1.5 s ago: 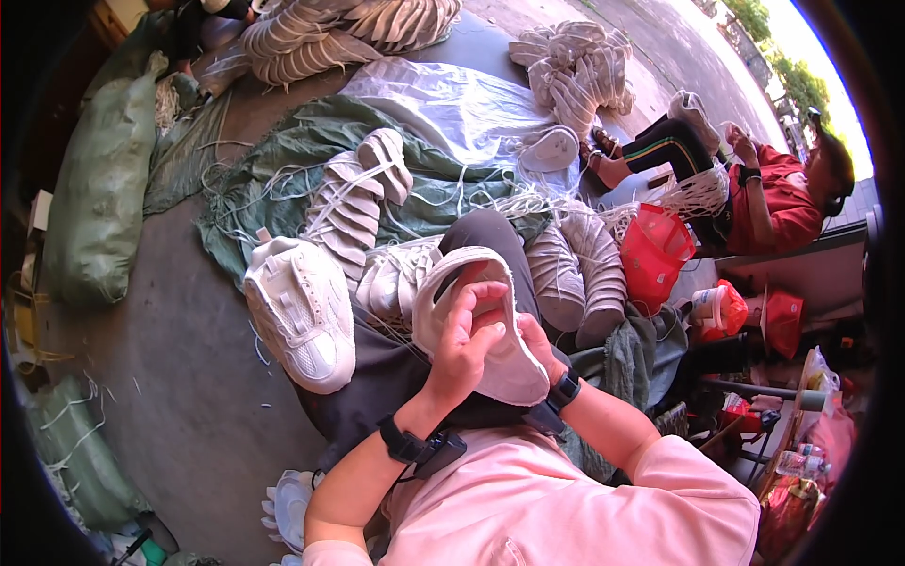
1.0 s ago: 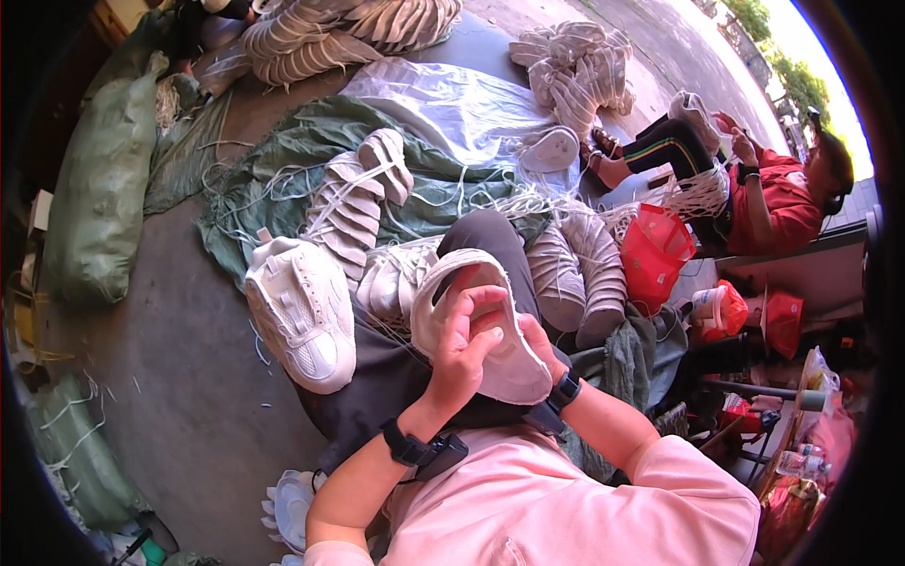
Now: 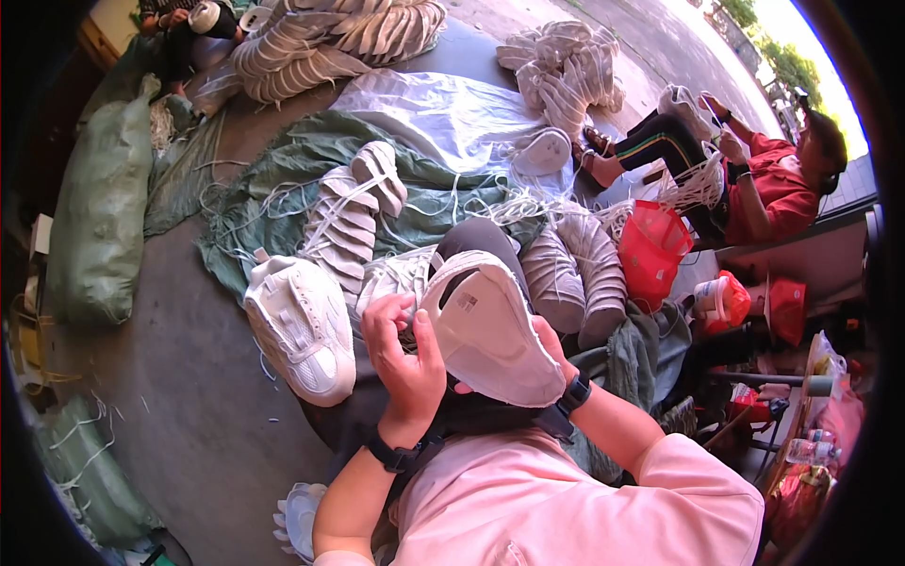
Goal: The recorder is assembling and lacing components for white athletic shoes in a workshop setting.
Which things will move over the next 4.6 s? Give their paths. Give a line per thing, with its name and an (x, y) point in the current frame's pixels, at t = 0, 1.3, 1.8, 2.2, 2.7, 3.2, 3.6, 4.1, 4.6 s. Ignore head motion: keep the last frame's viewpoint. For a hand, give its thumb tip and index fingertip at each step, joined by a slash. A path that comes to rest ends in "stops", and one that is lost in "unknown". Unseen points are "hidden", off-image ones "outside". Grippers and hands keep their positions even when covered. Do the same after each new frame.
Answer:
white sneaker upper: (489, 328) (491, 330) (493, 328) (494, 329) (495, 328) (499, 327) (507, 323) (516, 323) (522, 322)
left hand: (424, 312)/(415, 295) (497, 326)/(489, 291) (498, 324)/(492, 292) (502, 326)/(495, 292) (503, 326)/(496, 293) (507, 325)/(502, 290) (515, 323)/(511, 291) (527, 324)/(525, 297) (521, 323)/(511, 300)
right hand: (527, 314)/(472, 315) (514, 311)/(495, 316) (520, 310)/(492, 312) (519, 309)/(495, 314) (517, 309)/(510, 321) (521, 307)/(519, 320) (529, 305)/(517, 315) (536, 306)/(521, 310) (547, 304)/(512, 308)

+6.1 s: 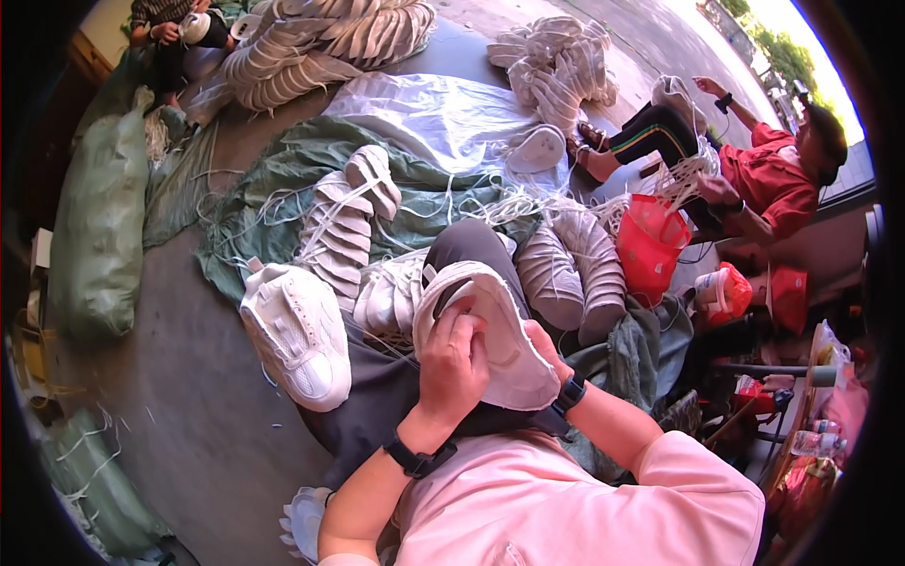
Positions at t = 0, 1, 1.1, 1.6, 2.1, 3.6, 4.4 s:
white sneaker upper: (486, 335) (484, 336) (486, 336) (485, 336) (484, 337) (508, 285) (473, 254)
left hand: (480, 335)/(485, 323) (486, 349)/(484, 330) (493, 355)/(492, 334) (491, 354)/(491, 336) (482, 350)/(485, 336) (474, 373)/(473, 353) (439, 347)/(428, 321)
right hand: (513, 321)/(509, 333) (512, 327)/(471, 329) (519, 327)/(470, 330) (519, 327)/(469, 328) (510, 328)/(470, 330) (546, 291)/(506, 275) (480, 266)/(528, 203)

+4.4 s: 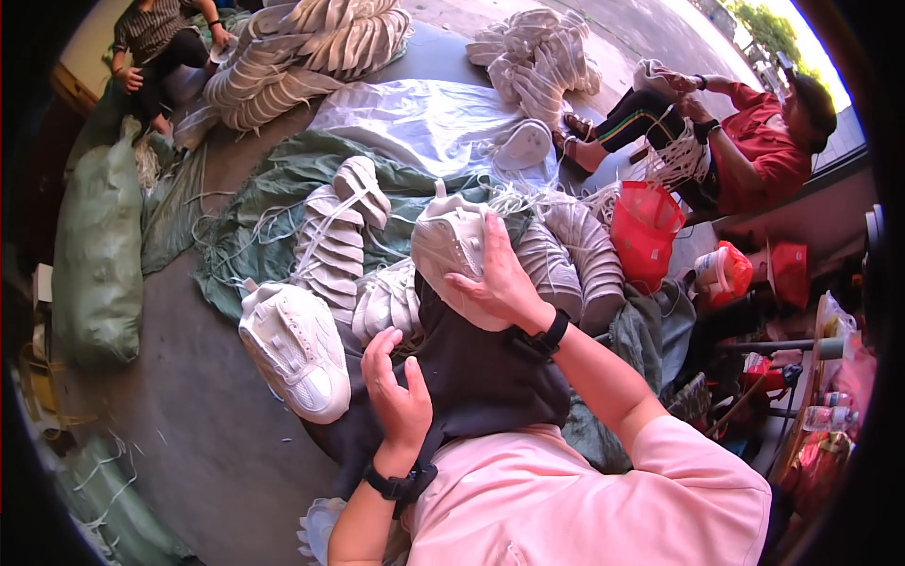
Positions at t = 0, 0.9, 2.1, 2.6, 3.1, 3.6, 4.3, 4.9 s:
white sneaker upper: (294, 350) (294, 350) (294, 350) (294, 350) (309, 330) (307, 323) (317, 317) (293, 350)
flat white shoelace: hidden hidden hidden hidden hidden hidden (583, 186) (614, 202)
left hand: (417, 358)/(404, 334) (452, 359)/(449, 352) (263, 439)/(273, 441) (284, 374)/(276, 365) (384, 287)/(342, 277) (389, 257)/(364, 251) (419, 226)/(375, 224) (395, 341)/(317, 330)
right hand: (455, 275)/(499, 209) (494, 260)/(520, 208) (533, 270)/(544, 247) (586, 251)/(583, 251) (574, 212)/(573, 209) (555, 194)/(555, 184) (597, 196)/(594, 196) (634, 213)/(628, 225)

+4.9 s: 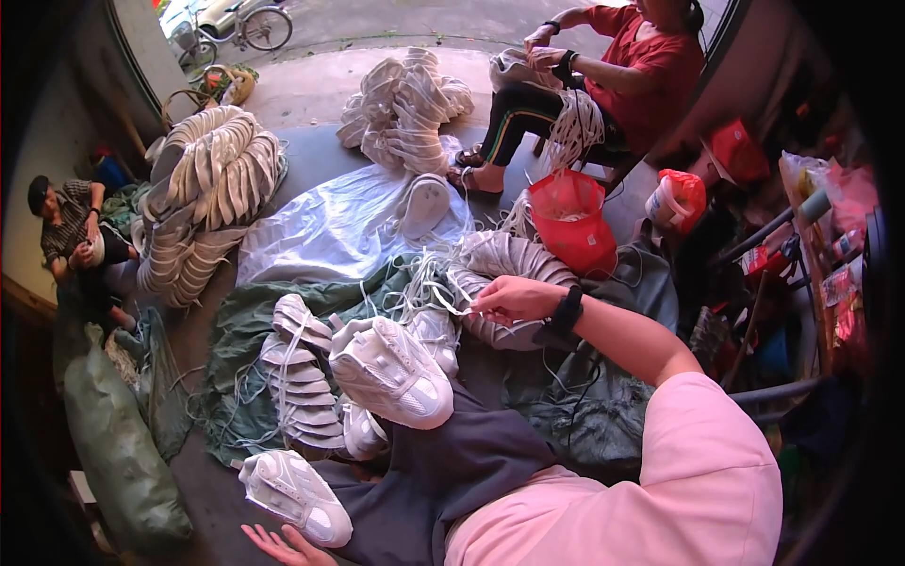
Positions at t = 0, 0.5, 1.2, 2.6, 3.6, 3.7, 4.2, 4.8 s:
flat white shoelace: (450, 304) (482, 433) (344, 557) (383, 559) outside outside outside outside
left hand: (290, 524)/(249, 527) (446, 557)/(442, 522) outside outside outside outside outside (338, 563)/(341, 555)
right hand: (478, 302)/(479, 316) (512, 493)/(500, 489) (493, 369)/(492, 364) (568, 304)/(557, 305) outside (336, 565)/outside (318, 527)/(318, 534) (318, 557)/(317, 558)

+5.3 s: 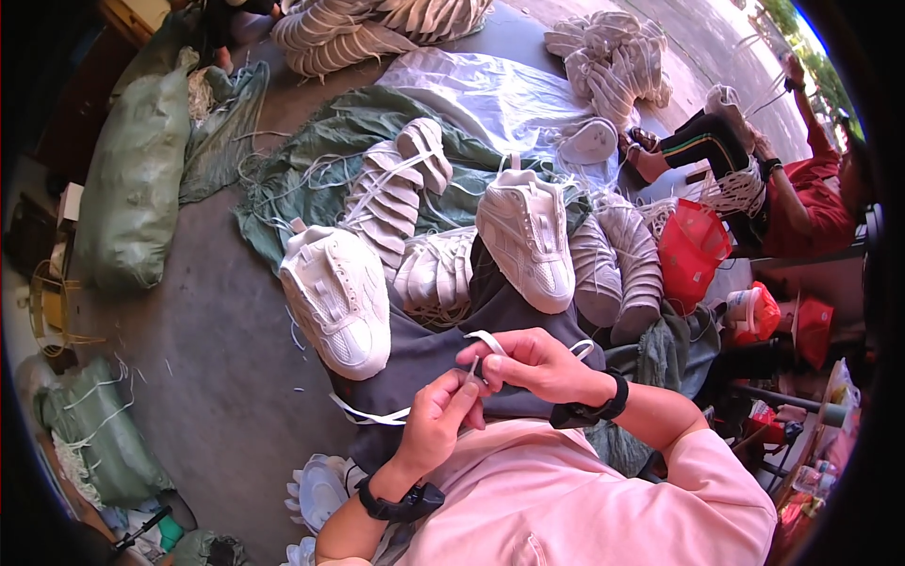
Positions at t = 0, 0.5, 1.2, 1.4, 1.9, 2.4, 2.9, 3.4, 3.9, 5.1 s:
flat white shoelace: (389, 417) (369, 420) (356, 420) (352, 423) (358, 426) (334, 428) (329, 424) stops
left hand: (481, 381)/(494, 382) (447, 361)/(466, 352) (415, 365)/(434, 353) (421, 372)/(437, 362) (276, 356)/(297, 343) (232, 316)/(247, 296) (241, 319)/(246, 299) (270, 327)/(242, 303) (273, 331)/(243, 305) (279, 333)/(246, 305)
right hand: (493, 352)/(468, 359) (474, 393)/(477, 410) (459, 382)/(463, 398) (441, 377)/(443, 393) (412, 349)/(407, 368) (323, 319)/(323, 338) (310, 325)/(319, 326) (298, 323)/(313, 323) stops

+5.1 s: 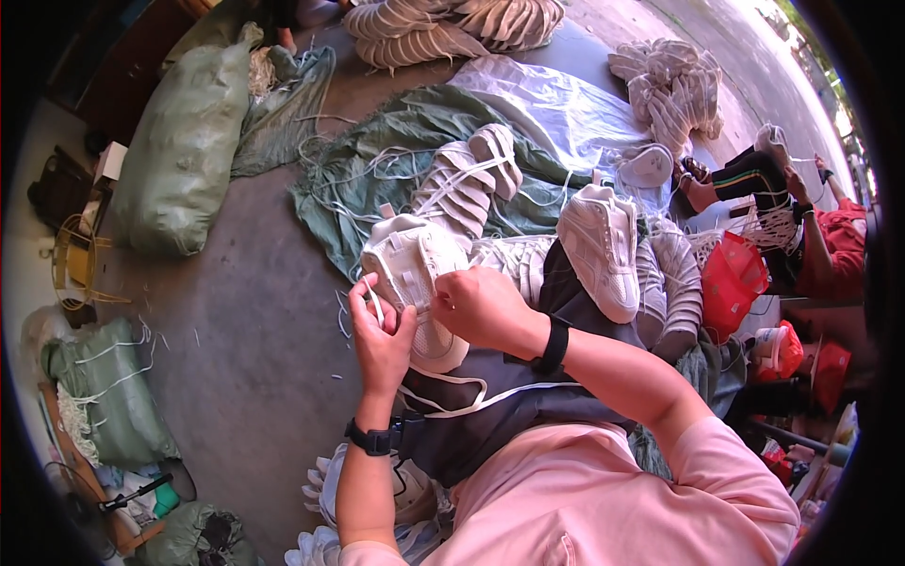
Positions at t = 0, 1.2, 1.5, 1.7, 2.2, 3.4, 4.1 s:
flat white shoelace: (461, 408) (458, 407) (458, 407) (461, 408) (471, 406) (484, 402) (487, 399)
left hand: (417, 307)/(381, 274) (417, 308)/(411, 294) (412, 309)/(411, 298) (412, 311)/(408, 304) (418, 309)/(409, 312) (425, 308)/(417, 312) (430, 308)/(424, 313)
right hand: (448, 299)/(458, 301) (447, 301)/(462, 295) (441, 298)/(464, 295) (442, 299)/(466, 294) (450, 298)/(472, 291) (460, 298)/(482, 286) (467, 296)/(489, 284)

